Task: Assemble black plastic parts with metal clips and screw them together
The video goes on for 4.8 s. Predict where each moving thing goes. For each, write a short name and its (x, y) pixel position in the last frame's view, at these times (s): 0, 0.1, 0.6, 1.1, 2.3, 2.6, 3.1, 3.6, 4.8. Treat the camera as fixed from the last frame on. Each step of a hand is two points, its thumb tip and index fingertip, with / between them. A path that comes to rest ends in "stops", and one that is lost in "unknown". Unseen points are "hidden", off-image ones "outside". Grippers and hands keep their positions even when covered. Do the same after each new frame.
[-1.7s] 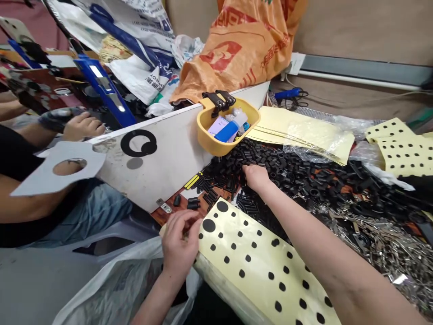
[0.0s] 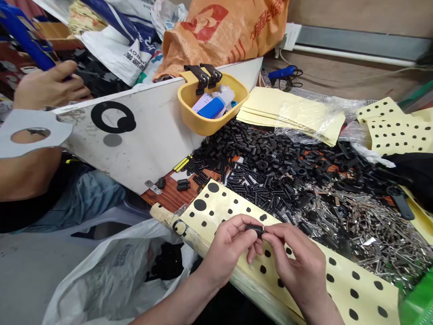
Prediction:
black plastic sleeve: (254, 229) (259, 233) (266, 239) (264, 238) (195, 203) (181, 194) stops
black coil spring: (265, 231) (269, 235) (276, 244) (275, 242) (256, 221) (253, 216) (258, 220) (275, 222) (230, 229)
left hand: (262, 231)/(262, 229) (265, 236)/(266, 231) (271, 243)/(274, 241) (269, 244)/(272, 239) (195, 206)/(195, 202) (181, 196)/(183, 192) (260, 226)/(267, 221) (283, 228)/(281, 226) (228, 236)/(230, 232)
right hand: (271, 234)/(263, 238) (272, 235)/(269, 248) (278, 247)/(276, 259) (278, 245)/(274, 251) (251, 220)/(251, 222) (269, 196)/(263, 204) (279, 201)/(272, 206) (308, 211)/(295, 213) (247, 236)/(252, 246)

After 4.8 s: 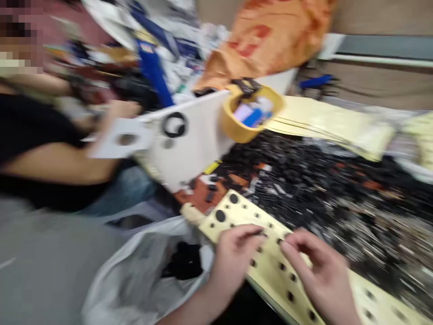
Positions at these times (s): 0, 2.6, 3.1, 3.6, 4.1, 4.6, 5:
black coil spring: (262, 234) hidden hidden (374, 277) (343, 280) hidden hidden
black plastic sleeve: hidden hidden (277, 169) (326, 232) (325, 272) (328, 278) (329, 274)
left hand: (260, 240)/(262, 237) (285, 173)/(284, 169) (283, 175)/(282, 169) (334, 236)/(324, 229) (326, 279)/(336, 275) (328, 281)/(344, 281) (331, 277)/(347, 277)

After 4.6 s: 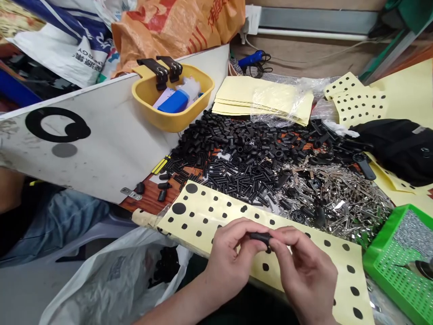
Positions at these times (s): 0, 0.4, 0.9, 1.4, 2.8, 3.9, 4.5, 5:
black plastic sleeve: (260, 237) (259, 235) (259, 239) (259, 236) (209, 240) (228, 234) (221, 235) (137, 202)
left hand: (260, 240)/(270, 236) (262, 236)/(270, 231) (261, 245)/(267, 238) (258, 242)/(267, 237) (231, 244)/(227, 236) (239, 236)/(237, 231) (235, 234)/(234, 229) (148, 205)/(147, 202)
right hand: (273, 238)/(270, 241) (276, 238)/(270, 232) (275, 246)/(266, 242) (273, 243)/(264, 246) (237, 237)/(236, 243) (252, 231)/(243, 235) (245, 231)/(241, 235) unknown

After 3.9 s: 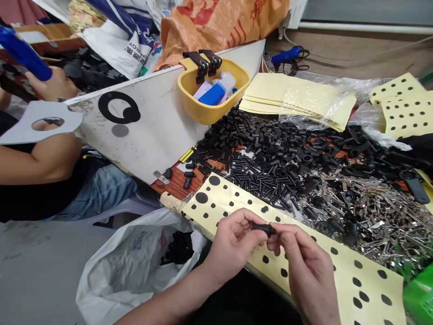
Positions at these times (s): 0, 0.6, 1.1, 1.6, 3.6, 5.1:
black plastic sleeve: (263, 229) (256, 228) (173, 184) (181, 174) stops
black plastic sleeve: hidden hidden hidden hidden (256, 223) (262, 234)
left hand: (266, 234)/(264, 229) (261, 231)/(259, 226) (177, 189)/(176, 186) (179, 174)/(180, 172) (255, 220)/(256, 220) (269, 238)/(267, 234)
right hand: (280, 231)/(269, 234) (271, 230)/(267, 234) unknown

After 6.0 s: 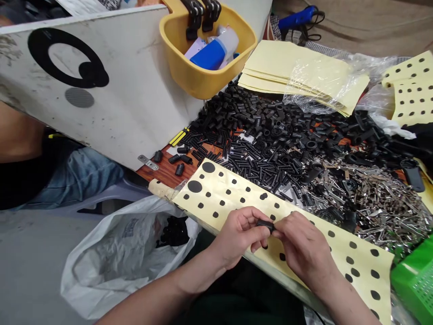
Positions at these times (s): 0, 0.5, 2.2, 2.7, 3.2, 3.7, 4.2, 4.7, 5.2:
black plastic sleeve: (265, 225) (266, 224) (166, 179) (175, 164) stops
black plastic sleeve: hidden hidden hidden hidden (276, 153) (266, 216) (278, 225) (276, 223) (273, 220)
left hand: (272, 233)/(270, 226) (274, 232)/(272, 225) (163, 179)/(166, 175) (173, 166)/(165, 168) (179, 178)/(177, 179) (278, 205)/(273, 205) (287, 213)/(273, 218) (282, 217)/(273, 218) (277, 217)/(272, 218)

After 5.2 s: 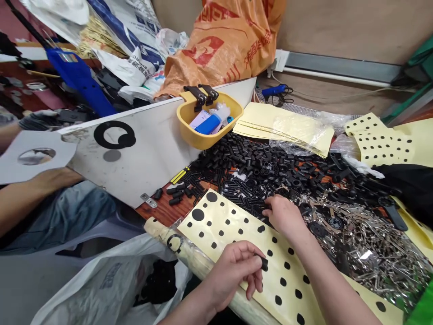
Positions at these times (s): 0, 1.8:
black plastic sleeve: (264, 264) (236, 269)
left hand: (267, 260)/(264, 261) (237, 269)/(241, 263)
right hand: (268, 210)/(263, 208) (270, 282)/(268, 266)

